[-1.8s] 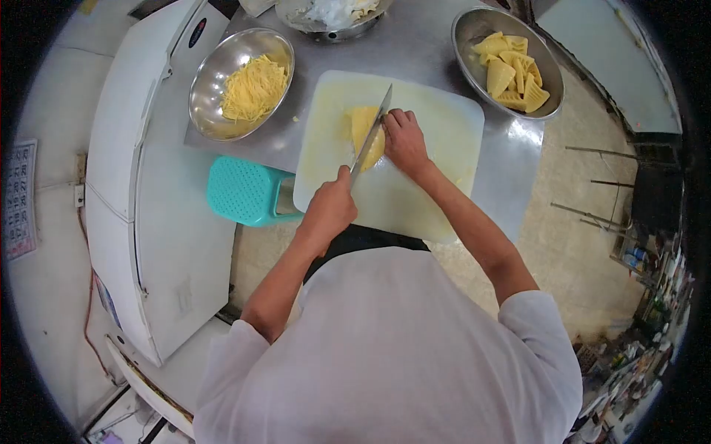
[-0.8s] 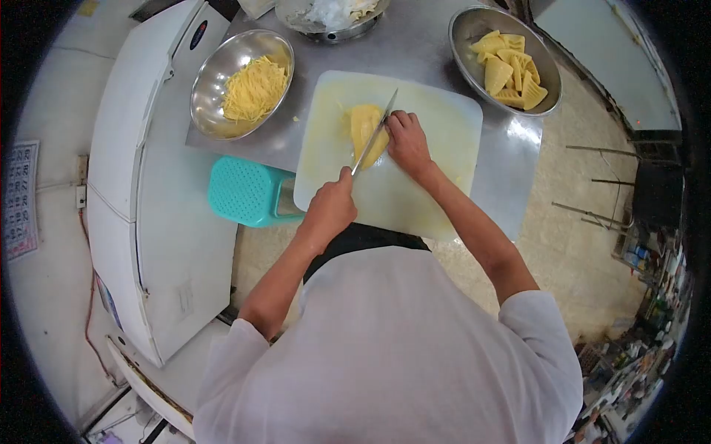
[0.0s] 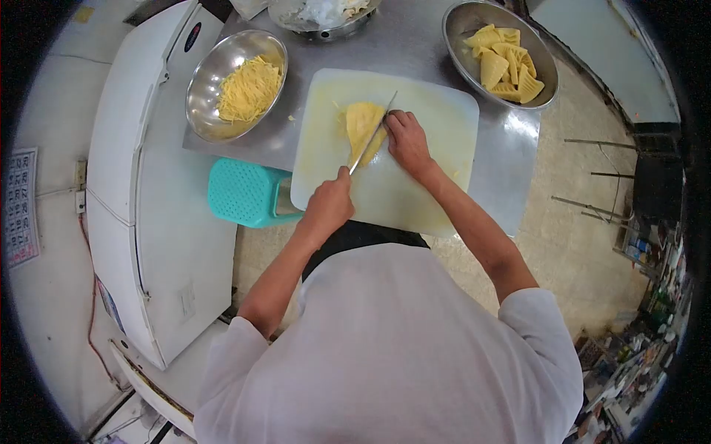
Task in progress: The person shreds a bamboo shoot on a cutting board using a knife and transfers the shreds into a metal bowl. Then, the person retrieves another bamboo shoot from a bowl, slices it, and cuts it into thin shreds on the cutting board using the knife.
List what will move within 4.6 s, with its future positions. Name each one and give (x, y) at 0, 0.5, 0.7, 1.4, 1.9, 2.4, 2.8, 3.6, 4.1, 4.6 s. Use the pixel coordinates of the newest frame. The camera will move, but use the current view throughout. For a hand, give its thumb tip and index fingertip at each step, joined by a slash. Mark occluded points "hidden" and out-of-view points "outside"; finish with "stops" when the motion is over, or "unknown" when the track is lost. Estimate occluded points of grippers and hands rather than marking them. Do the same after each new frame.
steel cleaver with wooden handle: (371, 137) (374, 141) (373, 142) (375, 141) (337, 134) (284, 126) (274, 110) (282, 140) (307, 164) (301, 158)
yellow bamboo shoot piece: (493, 69) (493, 69) (493, 69) (493, 69) (493, 69) (493, 69) (493, 69) (493, 69) (491, 72) (500, 39)
left hand: (341, 195)/(340, 178) (343, 197)/(343, 179) (344, 196)/(343, 178) (345, 196)/(346, 179) (317, 190)/(310, 167) (277, 181)/(273, 166) (263, 163)/(263, 154) (274, 190)/(273, 174) (308, 218)/(301, 201) (302, 215)/(294, 199)
right hand: (394, 133)/(387, 122) (396, 132)/(390, 123) (395, 131)/(390, 124) (398, 134)/(393, 124) (390, 124)/(387, 115) (334, 131)/(328, 101) (330, 127)/(328, 95) (343, 119)/(342, 88) (495, 54)/(503, 53) (493, 51)/(507, 42)

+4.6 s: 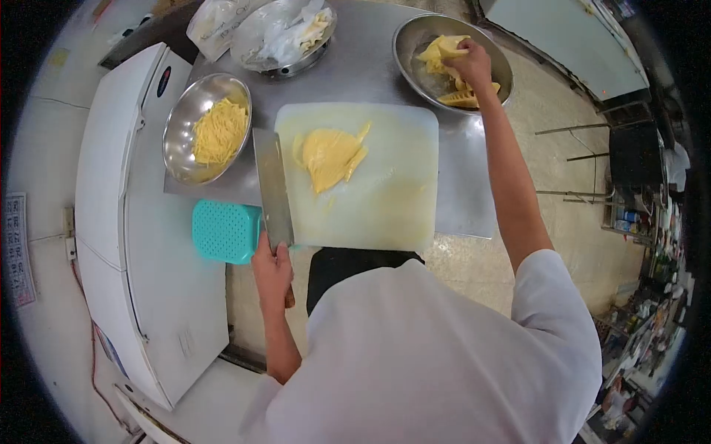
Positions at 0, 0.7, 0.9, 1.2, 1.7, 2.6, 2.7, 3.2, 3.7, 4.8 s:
steel cleaver with wooden handle: (273, 194) (280, 184) (291, 181) (327, 178) (309, 178) (358, 176) (359, 175) (361, 177) (362, 178) (366, 172)
yellow bamboo shoot piece: (450, 49) (408, 123) (370, 173) (372, 177) stops
left hand: (280, 247)/(271, 234) (278, 238)/(273, 226) (285, 235)/(279, 220) (304, 228)/(303, 213) (298, 224)/(294, 213) (341, 220)/(335, 214) (339, 219)/(333, 212) (344, 223)/(339, 214) stops
right hand: (443, 62)/(456, 51) (414, 107)/(413, 104) (374, 163)/(378, 160) (376, 183)/(385, 168) (369, 185)/(381, 165) (379, 168)/(377, 162) (379, 168)/(377, 161) (379, 168)/(375, 160) stops

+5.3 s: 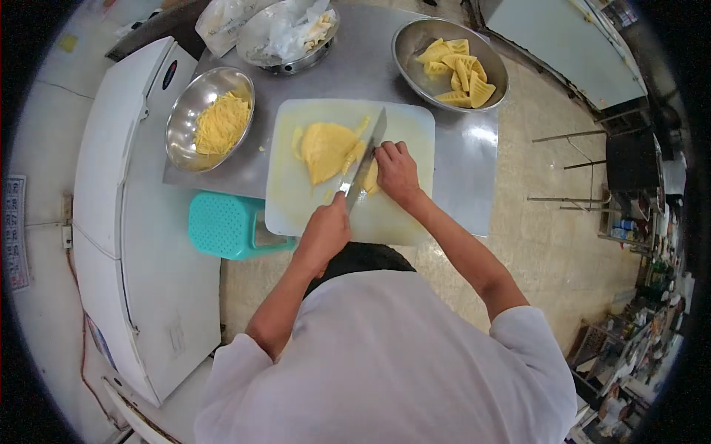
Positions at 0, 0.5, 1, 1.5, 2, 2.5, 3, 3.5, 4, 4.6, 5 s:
steel cleaver with wooden handle: (362, 163) (364, 166) (365, 169) (368, 170) (370, 173) (371, 175) (374, 176) (377, 177) (382, 176) (383, 180) (384, 182)
left hand: (341, 212)/(338, 205) (344, 211)/(339, 204) (342, 217)/(339, 210) (343, 220)/(341, 216) (344, 219)/(342, 213) (345, 220)/(343, 212) (346, 222)/(345, 217) (348, 226)/(346, 223) stops
right hand: (382, 162)/(379, 154) (384, 161)/(380, 151) (384, 163)/(381, 154) (386, 167)/(382, 156) (387, 170)/(384, 162) (390, 169)/(388, 159) (394, 170)/(392, 160) (396, 175)/(394, 167) (399, 177)/(396, 168) stops

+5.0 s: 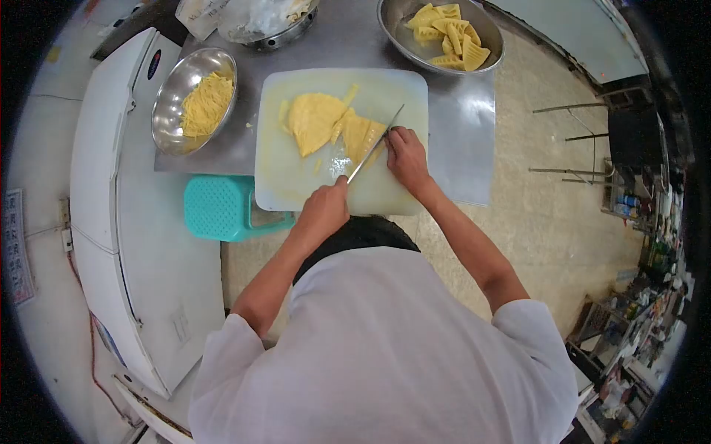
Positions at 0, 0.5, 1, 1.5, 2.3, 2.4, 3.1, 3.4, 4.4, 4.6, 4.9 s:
steel cleaver with wooden handle: (373, 148) (373, 148) (371, 152) (371, 152) (287, 106) (273, 114) (251, 127) (252, 129) (323, 175) (332, 178) (312, 195)
left hand: (339, 201)/(340, 194) (338, 198)/(337, 193) (338, 200)/(338, 195) (337, 202)/(336, 198) (275, 163)/(272, 156) (267, 168)/(266, 161) (245, 174)/(244, 174) (246, 178)/(250, 172) (272, 174)/(278, 167) (280, 180)/(288, 173) (251, 200)/(259, 190)
right hand: (392, 143)/(390, 137) (391, 144)/(390, 140) (393, 143)/(392, 139) (394, 148)/(393, 143) (348, 150)/(345, 135) (347, 142)/(346, 122) (341, 126)/(340, 99) (341, 137)/(338, 110) (343, 134)/(344, 127) (322, 147)/(324, 137) (336, 134)/(319, 126)

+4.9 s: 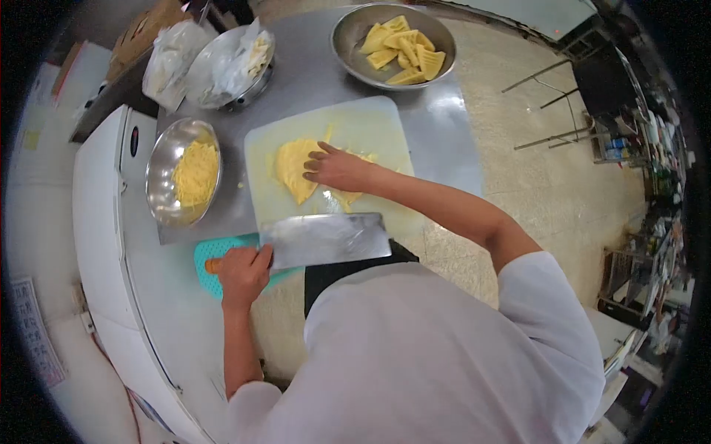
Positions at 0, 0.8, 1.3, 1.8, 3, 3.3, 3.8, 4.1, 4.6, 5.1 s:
steel cleaver with wooden handle: (318, 240) (307, 222) (276, 218) (327, 198) (375, 204) (375, 204) (380, 204) (382, 207) (382, 210) (386, 212)
yellow bamboo shoot piece: (430, 62) (422, 65) (429, 49) (387, 203) (382, 214) (382, 215) (385, 216) stops
left hand: (263, 257)/(268, 247) (280, 281)/(276, 268) (275, 272)/(267, 263) (308, 247)/(306, 243) (355, 247)/(350, 244) (357, 246)/(352, 241) (359, 248)/(356, 245) stops
right hand: (324, 177)/(307, 173) (412, 68)/(423, 55) (424, 48)/(428, 40) (395, 200)/(405, 190) (390, 197)/(388, 190) (392, 198)/(389, 191) (395, 198)/(392, 190) (396, 200)/(392, 189) (399, 202)/(395, 192) (401, 202)/(399, 193)

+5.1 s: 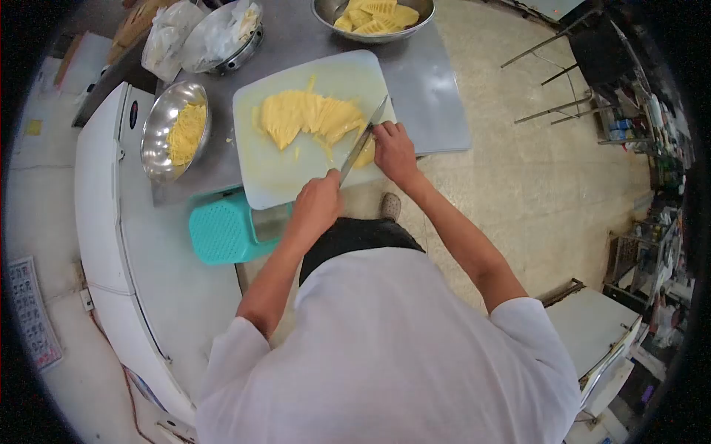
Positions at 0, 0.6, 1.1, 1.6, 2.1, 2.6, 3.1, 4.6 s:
steel cleaver with wooden handle: (361, 144) (364, 147) (363, 151) (366, 152) (367, 157) (365, 164) (362, 165) (237, 155)
yellow bamboo shoot piece: (366, 150) (365, 145) (366, 145) (367, 142) (368, 141) (368, 144) (367, 144) (344, 121)
left hand: (334, 188)/(331, 184) (333, 193)/(329, 190) (330, 195)/(326, 193) (328, 193)/(326, 190) (326, 196)/(326, 191) (323, 202)/(323, 197) (318, 198)/(320, 194) (234, 199)/(233, 202)
right hand: (379, 141)/(377, 131) (384, 143)/(380, 133) (386, 144)/(382, 136) (387, 147)/(386, 138) (392, 150)/(389, 143) (391, 150)/(391, 148) (391, 154)/(392, 152) (334, 137)/(337, 103)

